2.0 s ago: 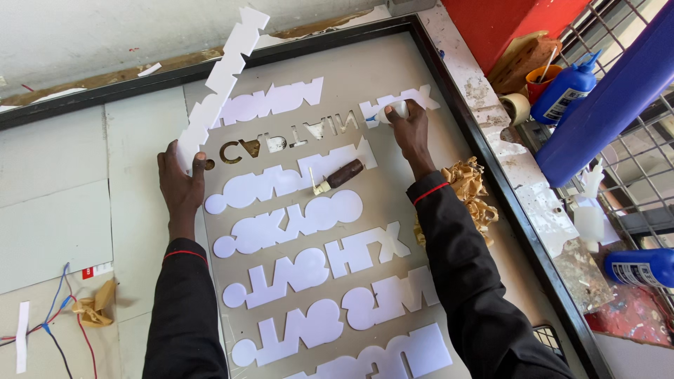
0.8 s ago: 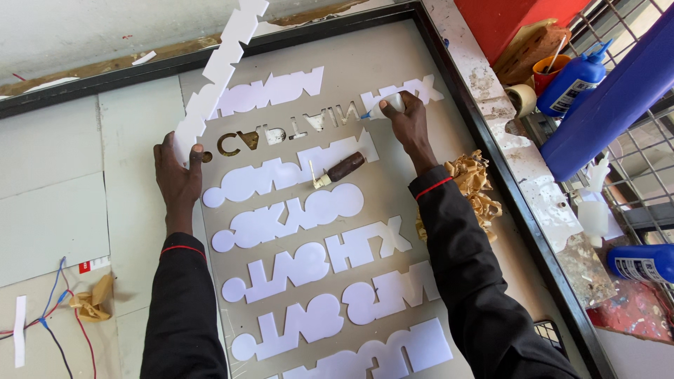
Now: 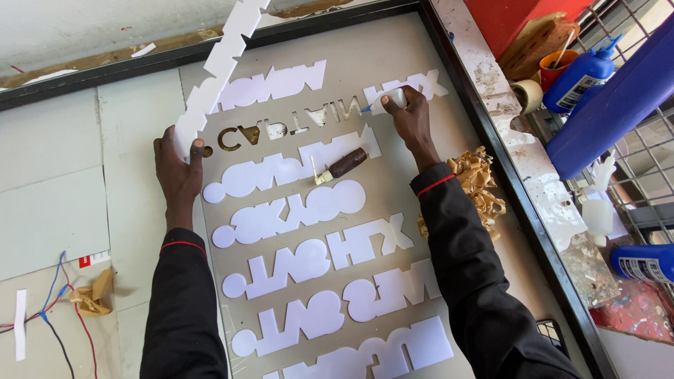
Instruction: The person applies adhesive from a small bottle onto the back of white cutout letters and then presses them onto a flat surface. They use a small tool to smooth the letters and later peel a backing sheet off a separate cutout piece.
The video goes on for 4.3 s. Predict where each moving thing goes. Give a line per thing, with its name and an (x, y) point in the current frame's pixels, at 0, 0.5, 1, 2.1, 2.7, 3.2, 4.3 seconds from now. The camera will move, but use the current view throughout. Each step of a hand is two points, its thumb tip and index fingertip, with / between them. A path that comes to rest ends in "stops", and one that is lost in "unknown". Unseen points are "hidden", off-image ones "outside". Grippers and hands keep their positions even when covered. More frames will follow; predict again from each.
white cutout letter strip: (218, 64) (218, 65) (218, 69) (221, 67) (223, 68) (221, 69) (213, 87)
small glue bottle with blue nozzle: (386, 102) (384, 103) (379, 106) (372, 100) (370, 98) (377, 98) (364, 101)
right hand: (380, 92)/(383, 92) (374, 97)/(377, 96) (370, 99)/(373, 98) (361, 93)/(365, 86) (357, 91)/(366, 83) (362, 88)/(374, 86) (352, 102)/(360, 91)

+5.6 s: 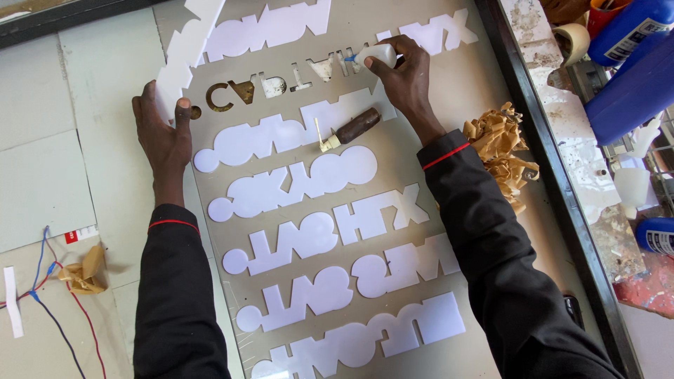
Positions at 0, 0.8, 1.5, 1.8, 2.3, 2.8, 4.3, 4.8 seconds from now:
small glue bottle with blue nozzle: (375, 56) (380, 61) (376, 61) (373, 60) (371, 63) (365, 69) (330, 47) (345, 45)
right hand: (359, 56)/(372, 46) (365, 59)/(377, 59) (363, 61)/(376, 62) (358, 60)/(368, 51) (356, 64)/(369, 58) (349, 71)/(360, 63) (312, 49)/(325, 36) (326, 47)/(341, 34)

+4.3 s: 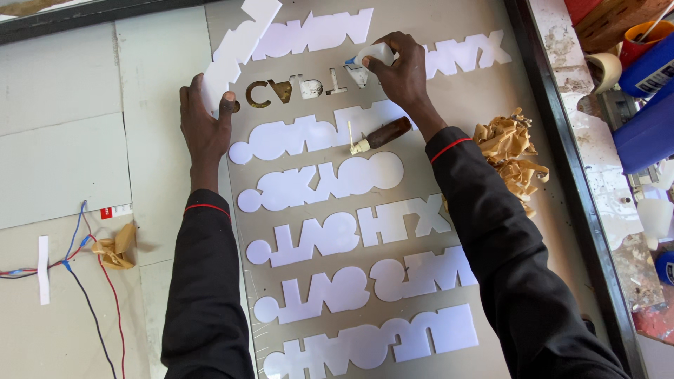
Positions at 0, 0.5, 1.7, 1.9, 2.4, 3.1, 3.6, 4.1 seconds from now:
small glue bottle with blue nozzle: (373, 56) (387, 56) (406, 52) (391, 55) (364, 59) (371, 70) (382, 76) (375, 82)
right hand: (356, 56)/(369, 45) (368, 55)/(384, 44) (391, 50)/(405, 40) (373, 54)/(386, 45) (347, 60)/(361, 52) (356, 77)/(367, 67) (369, 84)/(378, 73) (363, 91)/(369, 80)

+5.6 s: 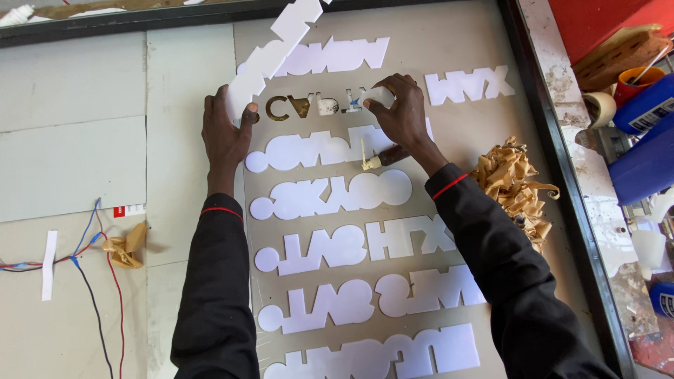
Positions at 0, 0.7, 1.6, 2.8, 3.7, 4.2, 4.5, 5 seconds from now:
white cutout letter strip: (271, 55) (269, 57) (264, 59) stops
small glue bottle with blue nozzle: (377, 98) (373, 83) (363, 92) (344, 88) (336, 94) (339, 107) (343, 109) (359, 107)
right hand: (365, 103)/(371, 94) (357, 86)/(366, 76) (349, 97)/(359, 90) (330, 92)/(340, 84) (324, 100)/(331, 91) (329, 116)/(336, 105) (333, 119)/(338, 110) (349, 117)/(355, 105)

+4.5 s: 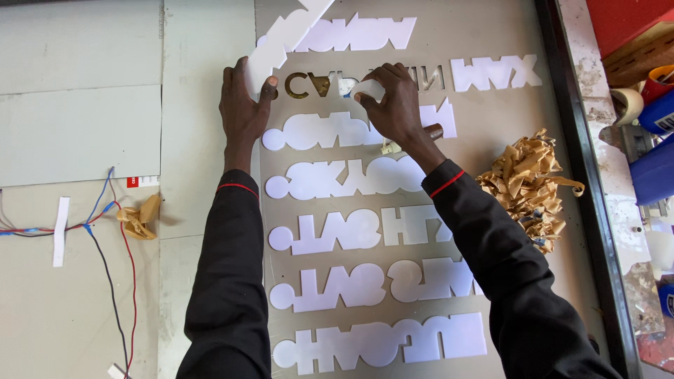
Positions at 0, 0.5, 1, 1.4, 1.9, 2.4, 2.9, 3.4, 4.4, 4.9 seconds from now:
small glue bottle with blue nozzle: (368, 89) (384, 89) (371, 91) (360, 77) (355, 86) (350, 89) (337, 79) (341, 84) (322, 73) (325, 81)
right hand: (356, 100)/(363, 90) (372, 98)/(379, 86) (358, 101)/(366, 88) (346, 83)/(355, 73) (345, 96)/(353, 85) (337, 100)/(344, 86) (325, 87)/(330, 76) (330, 94)/(337, 82) (309, 80)/(314, 68) (313, 90)/(318, 77)

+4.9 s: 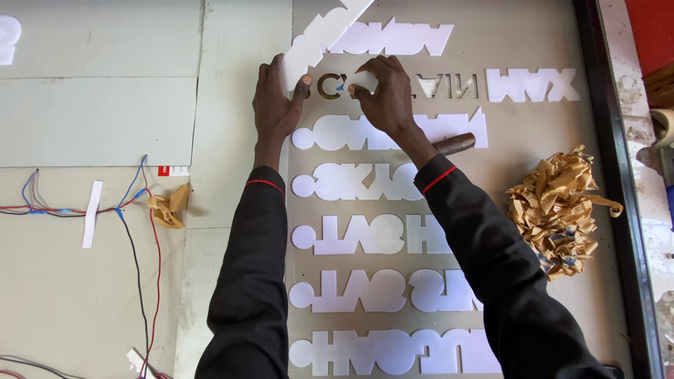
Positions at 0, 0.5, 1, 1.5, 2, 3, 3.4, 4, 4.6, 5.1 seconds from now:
white cutout letter strip: (322, 32) (324, 31) (323, 31) (324, 32) (324, 31) (312, 25) (310, 26) (315, 25) stops
small glue bottle with blue nozzle: (361, 83) (363, 84) (359, 75) (359, 82) (374, 86) (349, 90) (341, 82) (343, 70) (343, 70) (360, 64)
right hand: (348, 91)/(354, 79) (349, 92)/(356, 81) (344, 82)/(352, 72) (344, 89)/(352, 79) (361, 93)/(369, 84) (335, 98)/(340, 83) (330, 89)/(337, 76) (329, 75)/(337, 65) (329, 76)/(337, 66) (345, 68)/(355, 58)

